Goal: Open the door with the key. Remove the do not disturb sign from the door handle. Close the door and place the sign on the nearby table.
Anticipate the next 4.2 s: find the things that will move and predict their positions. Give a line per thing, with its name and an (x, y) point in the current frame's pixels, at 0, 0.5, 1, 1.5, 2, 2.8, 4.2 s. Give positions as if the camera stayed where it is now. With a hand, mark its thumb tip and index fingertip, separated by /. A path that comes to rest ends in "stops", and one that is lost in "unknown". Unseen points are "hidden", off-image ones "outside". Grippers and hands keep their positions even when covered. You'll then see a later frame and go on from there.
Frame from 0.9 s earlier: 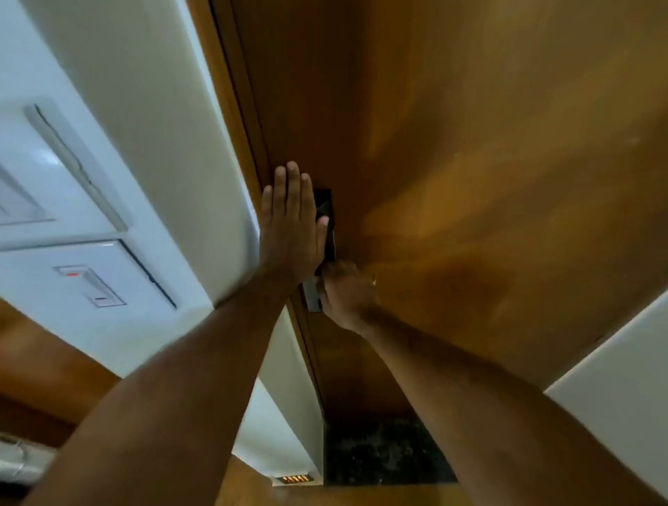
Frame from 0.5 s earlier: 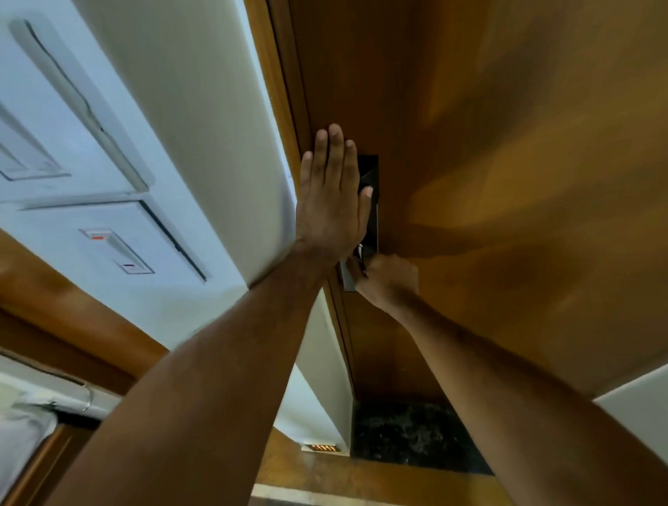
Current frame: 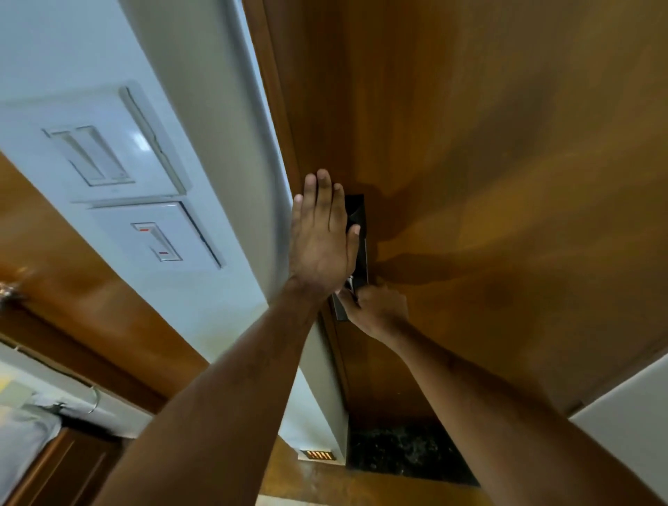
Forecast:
brown wooden door: (459, 209) (502, 246) (560, 352) hidden hidden hidden (445, 404)
white do not disturb sign: hidden hidden (361, 468) (361, 468) outside outside (293, 330)
left hand: (353, 222)/(329, 184) (320, 325)/(288, 281) (340, 419)/(350, 355) outside outside outside (239, 325)/(237, 315)
right hand: (338, 287)/(366, 312) (351, 366)/(389, 391) outside unknown

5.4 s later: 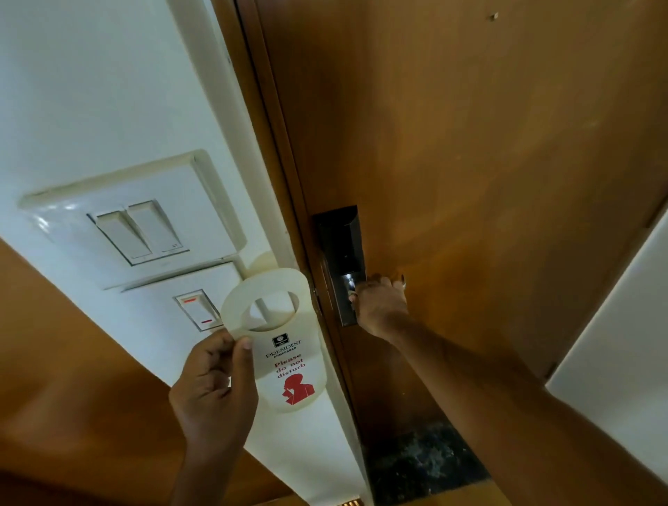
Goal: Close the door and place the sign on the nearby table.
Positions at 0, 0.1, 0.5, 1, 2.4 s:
brown wooden door: (449, 209) (449, 209) (474, 208) stops
white do not disturb sign: (280, 340) (279, 341) (286, 340) (477, 384) outside
left hand: (242, 343)/(237, 333) (242, 342)/(238, 332) (247, 345)/(243, 333) (459, 400)/(445, 379) outside
right hand: (361, 307)/(361, 301) (361, 305)/(362, 299) (358, 345)/(373, 297) (498, 472)/(548, 417) outside

